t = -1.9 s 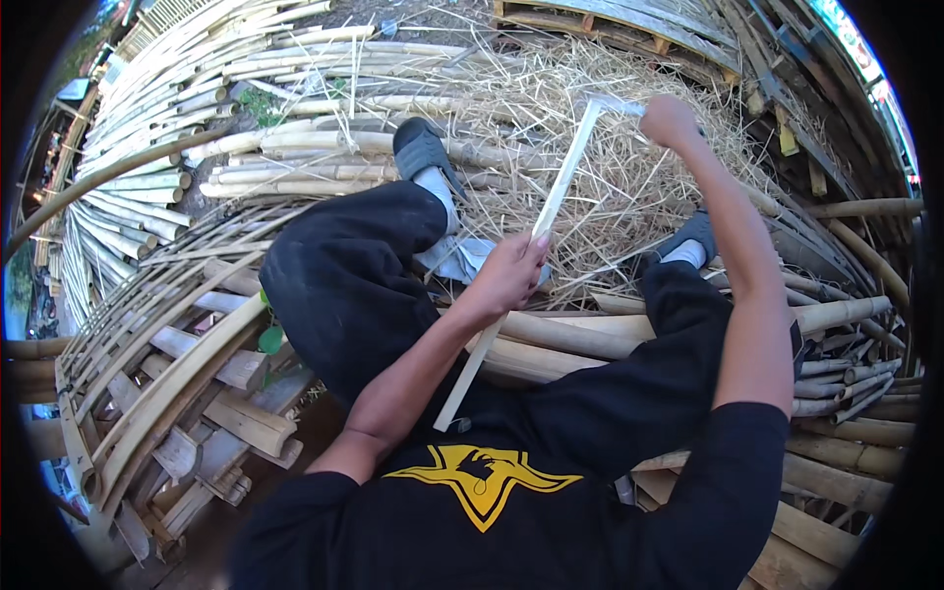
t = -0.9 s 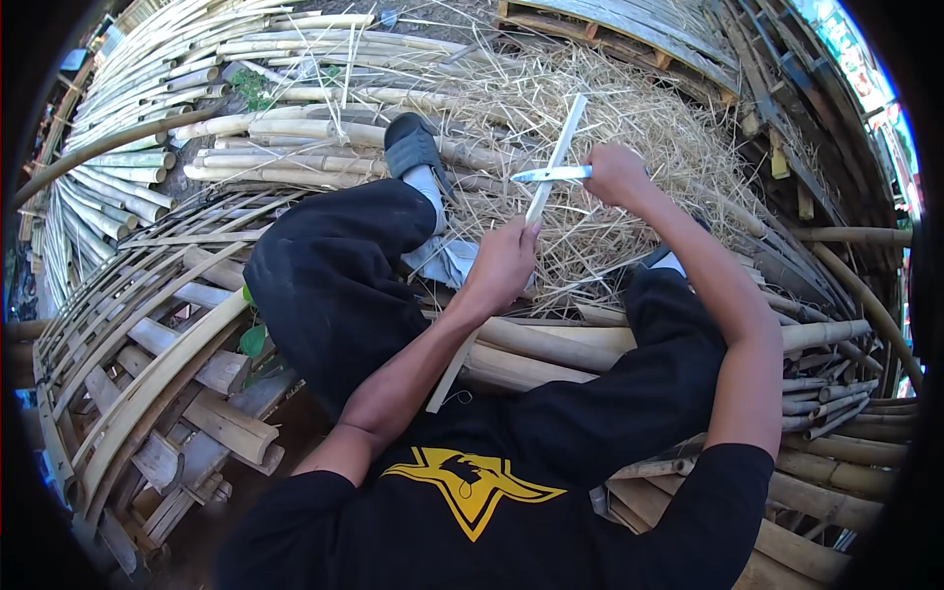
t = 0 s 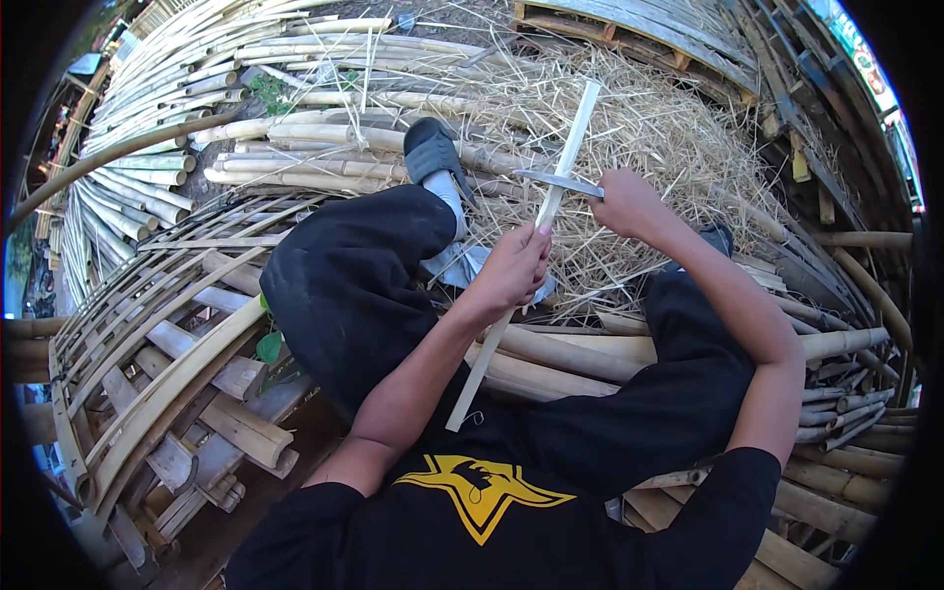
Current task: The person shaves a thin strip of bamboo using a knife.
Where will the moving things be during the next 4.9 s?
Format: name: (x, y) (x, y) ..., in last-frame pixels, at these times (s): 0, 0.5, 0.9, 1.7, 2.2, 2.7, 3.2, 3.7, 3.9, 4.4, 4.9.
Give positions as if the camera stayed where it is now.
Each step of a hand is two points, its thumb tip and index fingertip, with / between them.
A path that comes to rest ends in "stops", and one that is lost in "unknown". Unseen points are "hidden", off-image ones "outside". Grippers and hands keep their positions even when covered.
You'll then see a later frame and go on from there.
thin flat bamboo strip: (544, 221) (538, 249) (541, 219) (552, 219) (552, 224) (552, 227) (553, 229) (542, 219) (536, 225) (560, 227) (531, 228)
steel knife with dark handle: (578, 187) (740, 112) (667, 155) (759, 131) (583, 192) (711, 131) (599, 176) (758, 128) (645, 160) (617, 160) (648, 141)
left hand: (549, 224)/(545, 254) (542, 237)/(535, 263) (549, 224)/(545, 251) (561, 228)/(556, 258) (554, 227)/(549, 260) (554, 230)/(550, 263) (557, 239)/(552, 272) (548, 225)/(544, 254) (547, 230)/(543, 259) (559, 246)/(553, 274) (541, 231)/(538, 259)
right hand: (595, 198)/(612, 201) (750, 140)/(754, 142) (661, 174)/(682, 188) (742, 143)/(751, 153) (603, 196)/(614, 200) (714, 147)/(723, 156) (623, 186)/(635, 188) (754, 145)/(761, 157) (647, 171)/(664, 185) (643, 157)/(653, 155) (641, 164)/(668, 177)

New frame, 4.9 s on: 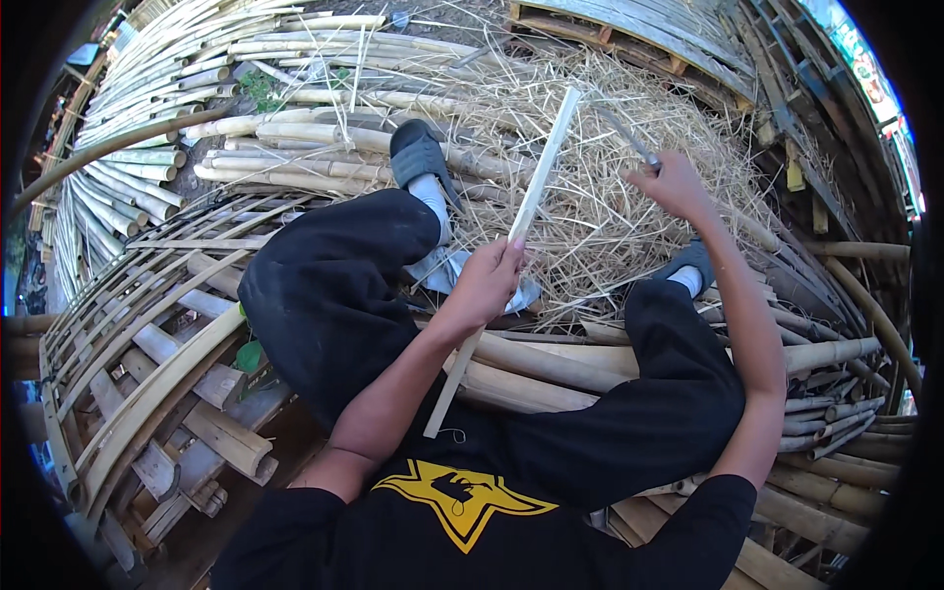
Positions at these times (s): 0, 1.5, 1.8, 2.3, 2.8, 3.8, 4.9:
thin flat bamboo strip: (516, 237) (526, 240) (532, 239) (527, 252) (538, 259) (536, 241) (539, 269)
steel knife with dark handle: (640, 149) (751, 141) (549, 218) (680, 149) (640, 148) (570, 215) (722, 134)
left hand: (526, 240)/(522, 269) (532, 248)/(523, 279) (535, 251)/(521, 271) (528, 256)/(515, 276) (537, 263)/(525, 282) (541, 247)/(532, 277) (535, 263)/(525, 291)
right hand: (632, 173)/(660, 185) (743, 153)/(750, 164) (585, 228)/(594, 226) (682, 166)/(692, 171) (654, 168)/(665, 164) (588, 221)/(599, 224) (717, 158)/(724, 158)

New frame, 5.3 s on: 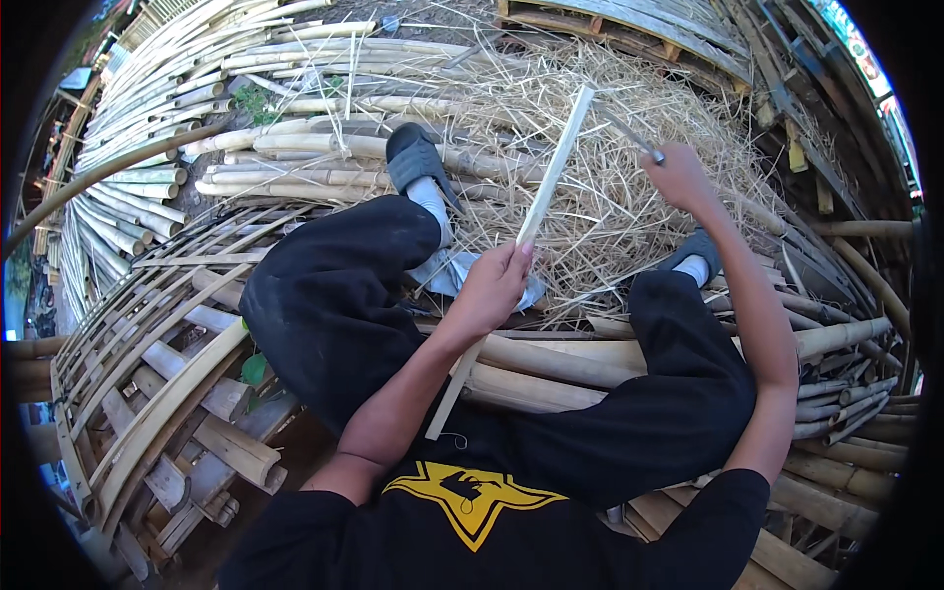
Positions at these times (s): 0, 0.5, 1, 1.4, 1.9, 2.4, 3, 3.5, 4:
thin flat bamboo strip: (525, 239) (537, 258) (529, 241) (557, 242) (575, 222) (605, 171) (577, 175) (577, 197) (584, 207)
steel knife with dark handle: (645, 146) (660, 128) (683, 156) (655, 100) (739, 81) (729, 79) (627, 123) (679, 100) (748, 107)
left hand: (532, 246)/(526, 275) (538, 270)/(529, 301) (533, 246)/(538, 276) (562, 254)/(582, 266) (587, 241)/(587, 263) (609, 174)/(625, 197) (577, 177)/(586, 207) (574, 201)/(578, 229) (554, 206)/(556, 234)
right hand: (648, 164)/(661, 173) (692, 137)/(700, 138) (663, 144)/(665, 178) (618, 98)/(629, 128) (699, 67)/(695, 98) (687, 69)/(682, 98) (644, 154)/(665, 169) (689, 135)/(696, 134) (733, 126)/(740, 130)

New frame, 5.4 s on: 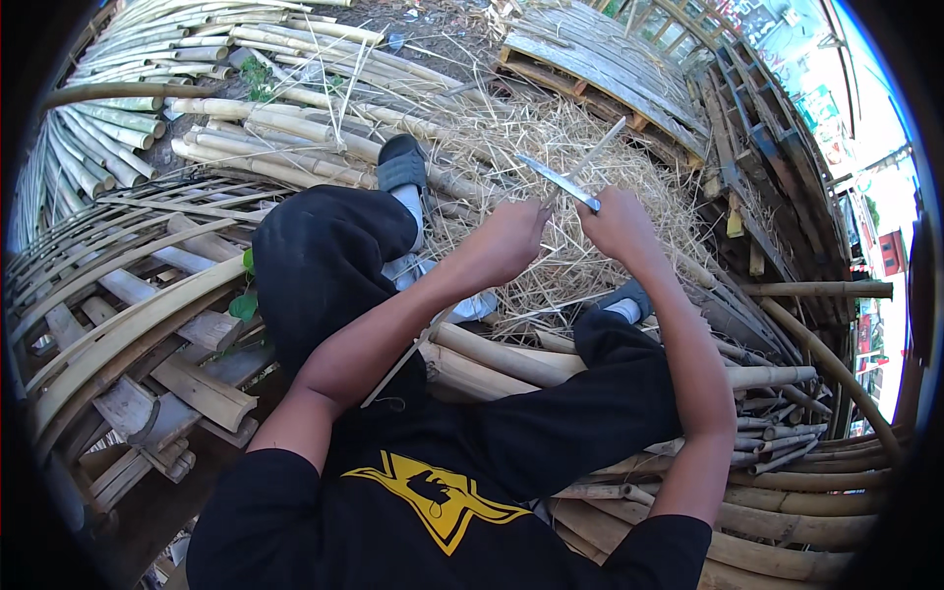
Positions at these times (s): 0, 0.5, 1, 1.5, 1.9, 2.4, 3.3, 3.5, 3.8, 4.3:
thin flat bamboo strip: (549, 204) (527, 211) (523, 215) (544, 219) (537, 209) (528, 224) (544, 235) (553, 239) (550, 215) (551, 209)
steel knife with dark handle: (571, 189) (553, 206) (706, 209) (583, 186) (558, 206) (588, 191) (595, 191) (624, 186) (691, 203) (585, 185)
left hand: (550, 214)/(534, 225) (521, 229)/(515, 228) (523, 238)/(513, 237) (555, 223)/(536, 240) (529, 223)/(523, 231) (522, 243)/(518, 248) (555, 240)/(533, 260) (559, 243)/(534, 264) (556, 222)/(549, 246) (552, 213)/(546, 240)
right hand: (583, 207)/(603, 218) (578, 224)/(589, 224) (701, 231)/(709, 234) (593, 202)/(610, 218) (574, 229)/(588, 232) (613, 218)/(622, 218) (611, 212)/(622, 214) (648, 199)/(657, 200) (696, 228)/(704, 235) (597, 203)/(610, 215)

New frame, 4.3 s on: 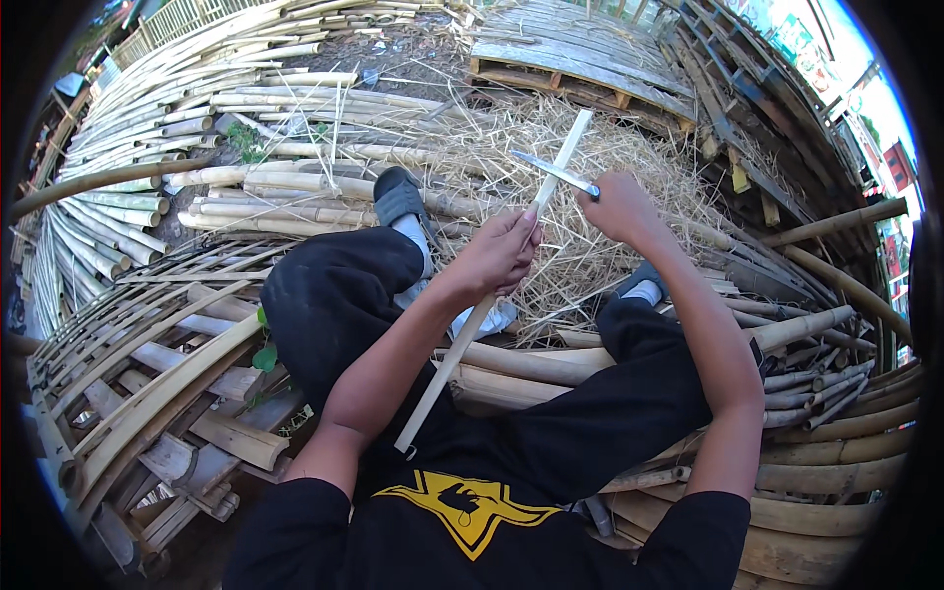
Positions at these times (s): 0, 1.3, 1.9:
steel knife with dark handle: (569, 178) (675, 184) (547, 219)
right hand: (584, 194)/(601, 202) (652, 183)/(667, 209) (570, 235)/(585, 238)

